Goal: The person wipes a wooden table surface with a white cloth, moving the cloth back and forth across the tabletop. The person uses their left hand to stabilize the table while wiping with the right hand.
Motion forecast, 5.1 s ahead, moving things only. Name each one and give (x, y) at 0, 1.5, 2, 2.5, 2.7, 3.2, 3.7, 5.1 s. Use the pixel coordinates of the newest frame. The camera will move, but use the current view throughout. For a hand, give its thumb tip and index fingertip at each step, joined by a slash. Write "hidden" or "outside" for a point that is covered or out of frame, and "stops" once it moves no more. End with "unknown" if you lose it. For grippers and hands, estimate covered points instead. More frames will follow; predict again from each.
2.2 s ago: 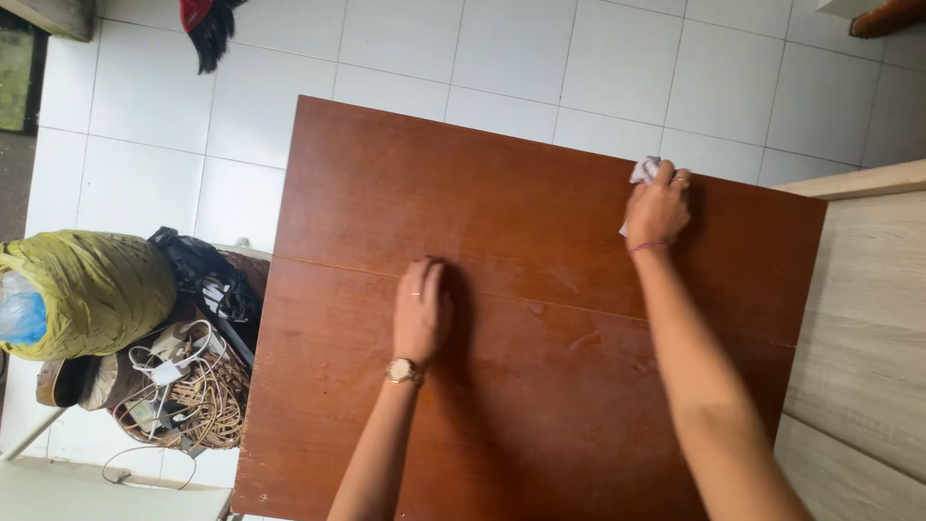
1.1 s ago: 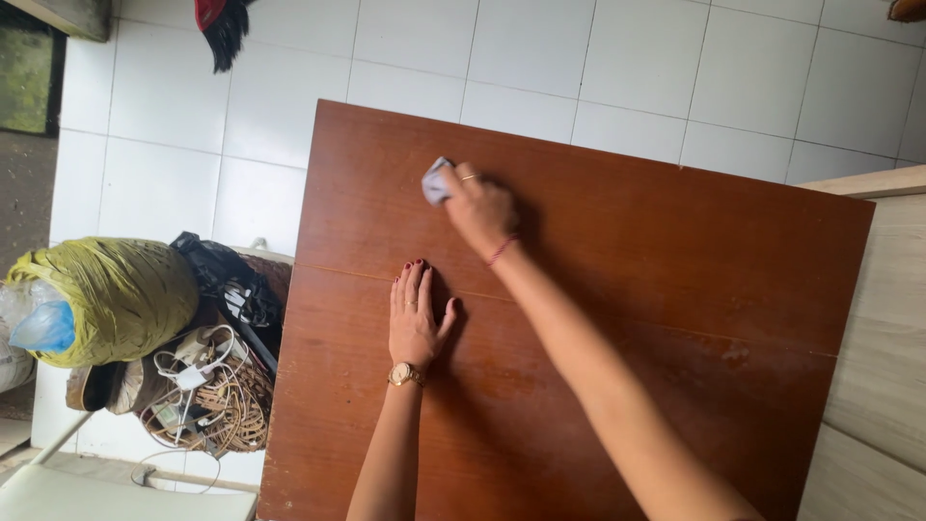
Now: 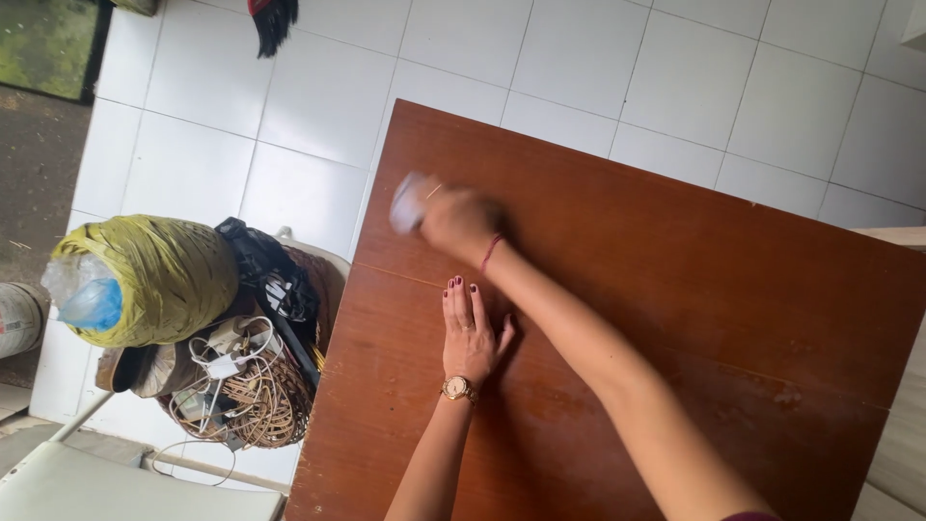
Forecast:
white cloth: (408, 203) (805, 245) (611, 300) (618, 314) (571, 351) (686, 336) (879, 350) (829, 243)
right hand: (437, 214)/(430, 206) (815, 263)/(829, 256) (641, 311)/(645, 297) (627, 330)/(652, 312) (595, 365)/(596, 346) (666, 341)/(716, 329) (870, 355)/(915, 358) (834, 250)/(859, 235)

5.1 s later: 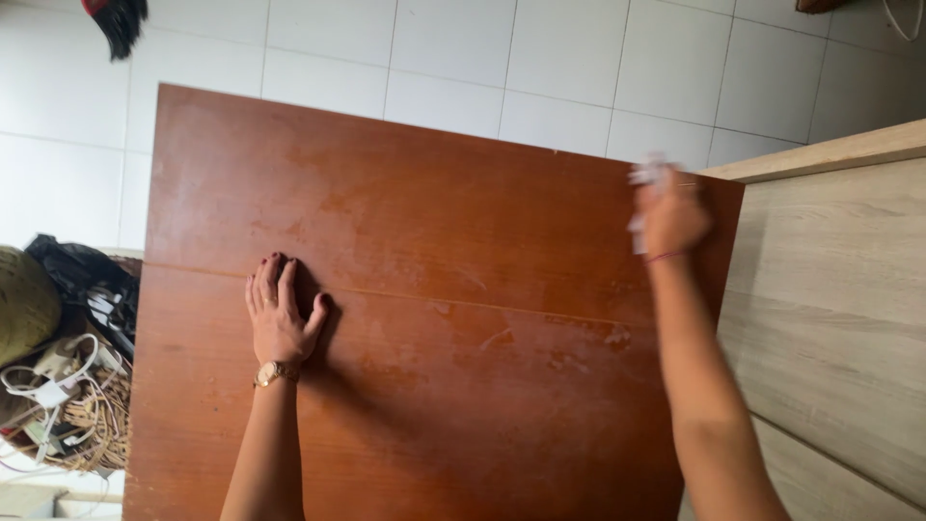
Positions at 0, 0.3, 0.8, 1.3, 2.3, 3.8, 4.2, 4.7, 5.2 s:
white cloth: (647, 181) (646, 185) (570, 265) (336, 338) (534, 357) (412, 308) (634, 320) (470, 307) (447, 308)
right hand: (653, 187)/(668, 169) (640, 202)/(667, 190) (573, 279)/(589, 274) (351, 354)/(357, 331) (534, 364)/(565, 363) (421, 327)/(433, 312) (622, 323)/(645, 331) (479, 331)/(493, 316) (443, 320)/(464, 313)

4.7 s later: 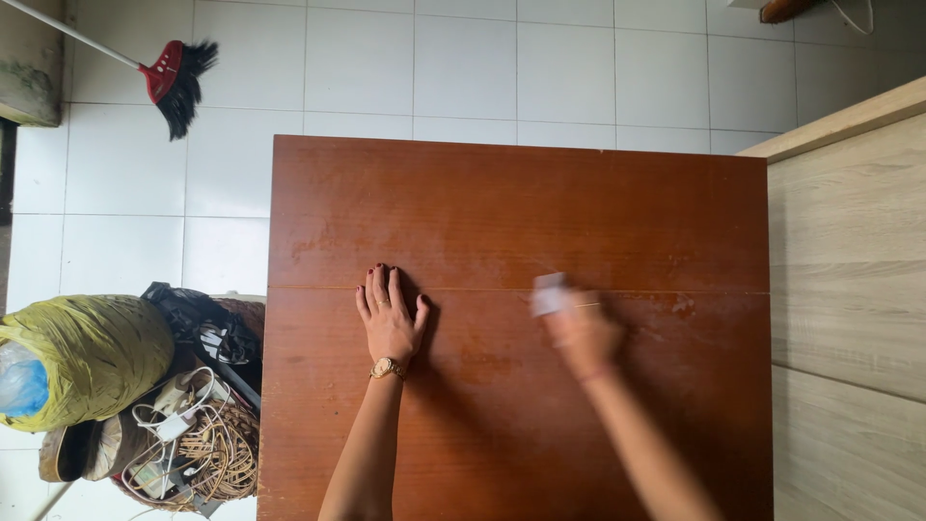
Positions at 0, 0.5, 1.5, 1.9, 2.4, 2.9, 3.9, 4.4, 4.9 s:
white cloth: (548, 294) (533, 293) (428, 276) (698, 232) (377, 240) (621, 181) (522, 165) (277, 270) (312, 198)
right hand: (559, 314)/(571, 297) (530, 305)/(550, 294) (438, 290)/(439, 265) (693, 237)/(723, 232) (393, 251)/(385, 231) (616, 193)/(638, 187) (510, 134)/(526, 128) (299, 281)/(268, 271) (340, 202)/(319, 190)

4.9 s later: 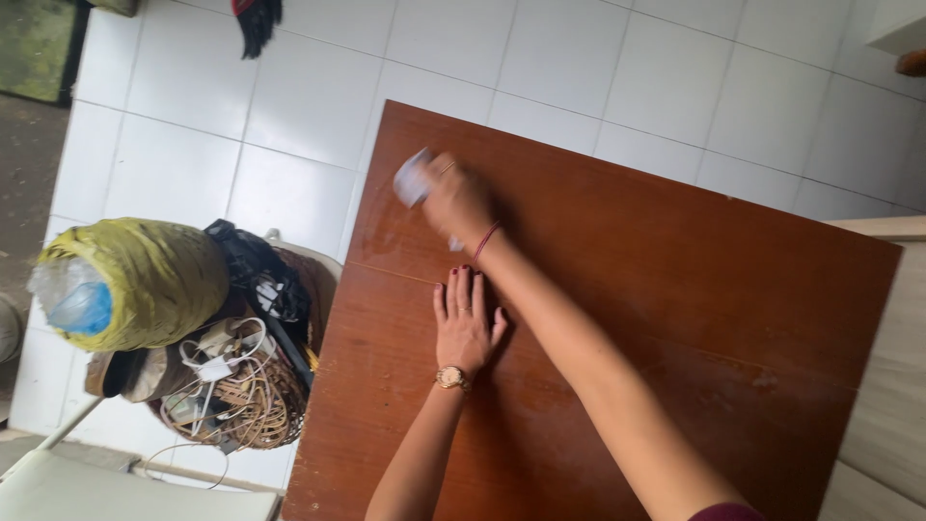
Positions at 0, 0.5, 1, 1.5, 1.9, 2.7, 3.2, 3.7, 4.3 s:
white cloth: (412, 178) (623, 198) (680, 301) (596, 359) (790, 395) (825, 386) (696, 359) (639, 325) (507, 248)
left hand: (498, 312)/(479, 276) (496, 310)/(476, 275) (494, 312)/(475, 275) (494, 310)/(475, 275) (491, 308)/(473, 274) (493, 308)/(476, 275) (583, 400)/(592, 377) (539, 407)/(519, 406) (540, 419)/(535, 413)
right hand: (440, 188)/(422, 171) (640, 194)/(644, 163) (709, 296)/(719, 284) (603, 370)/(602, 333) (805, 394)/(820, 379) (826, 393)/(845, 380) (709, 366)/(700, 356) (645, 342)/(653, 314) (522, 263)/(519, 241)

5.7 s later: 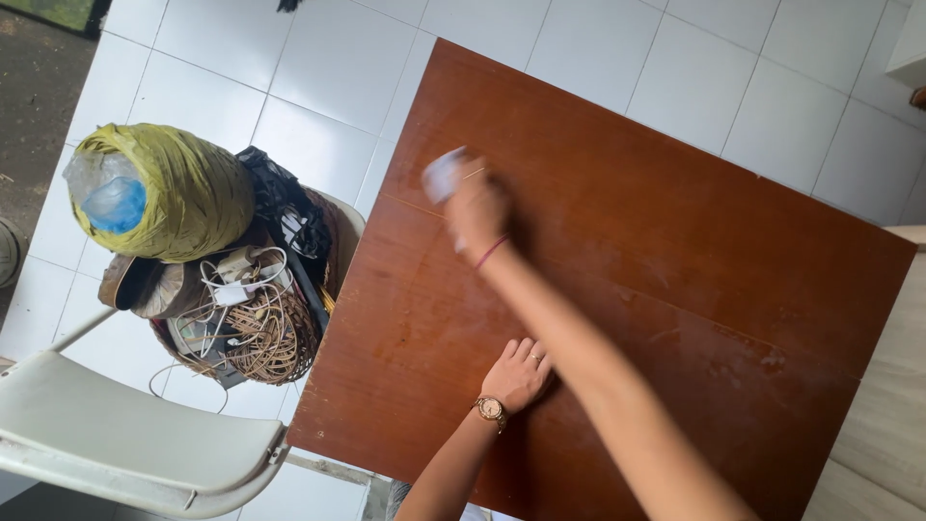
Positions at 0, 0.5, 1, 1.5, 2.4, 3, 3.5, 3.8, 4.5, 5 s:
white cloth: (443, 175) (474, 230) (415, 225) (422, 224) (831, 377) (719, 335) (668, 324) (814, 380) (710, 343) (841, 398)
left hand: (547, 370)/(542, 366) (537, 370)/(540, 359) (536, 372)/(536, 364) (525, 373)/(526, 362) (537, 357)/(529, 345) stops
right hand: (466, 190)/(470, 168) (501, 244)/(476, 224) (436, 236)/(420, 219) (449, 235)/(427, 218) (844, 401)/(839, 374) (729, 350)/(723, 329) (685, 335)/(674, 316) (823, 399)/(820, 375) (715, 354)/(712, 340) (855, 404)/(859, 381)

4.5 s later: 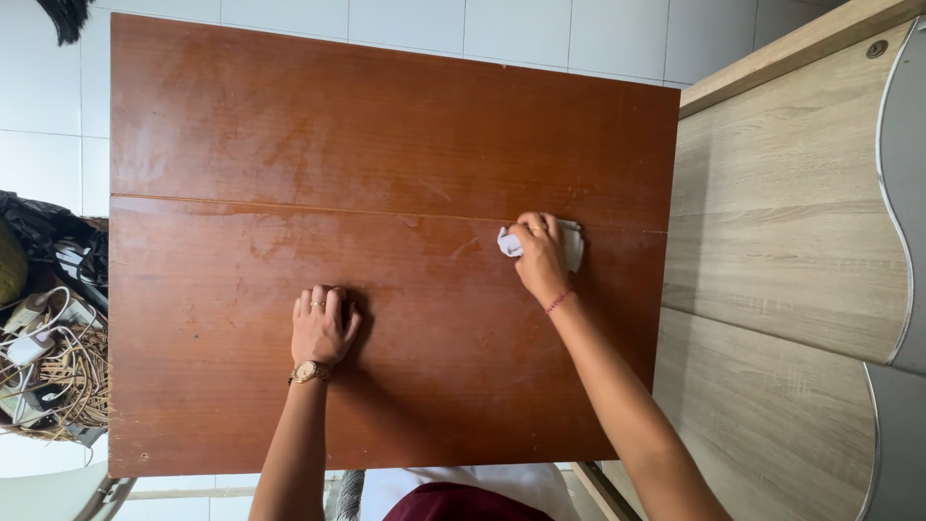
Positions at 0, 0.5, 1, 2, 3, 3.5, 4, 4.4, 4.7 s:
white cloth: (517, 242) (669, 254) (500, 230) (479, 228) (442, 244) (644, 235) (691, 250) (644, 242) (673, 240)
right hand: (527, 251)/(514, 237) (680, 256)/(677, 233) (519, 241)/(502, 221) (494, 235)/(487, 223) (463, 253)/(446, 236) (652, 243)/(648, 224) (697, 249)/(696, 226) (659, 241)/(636, 232) (682, 246)/(672, 229)

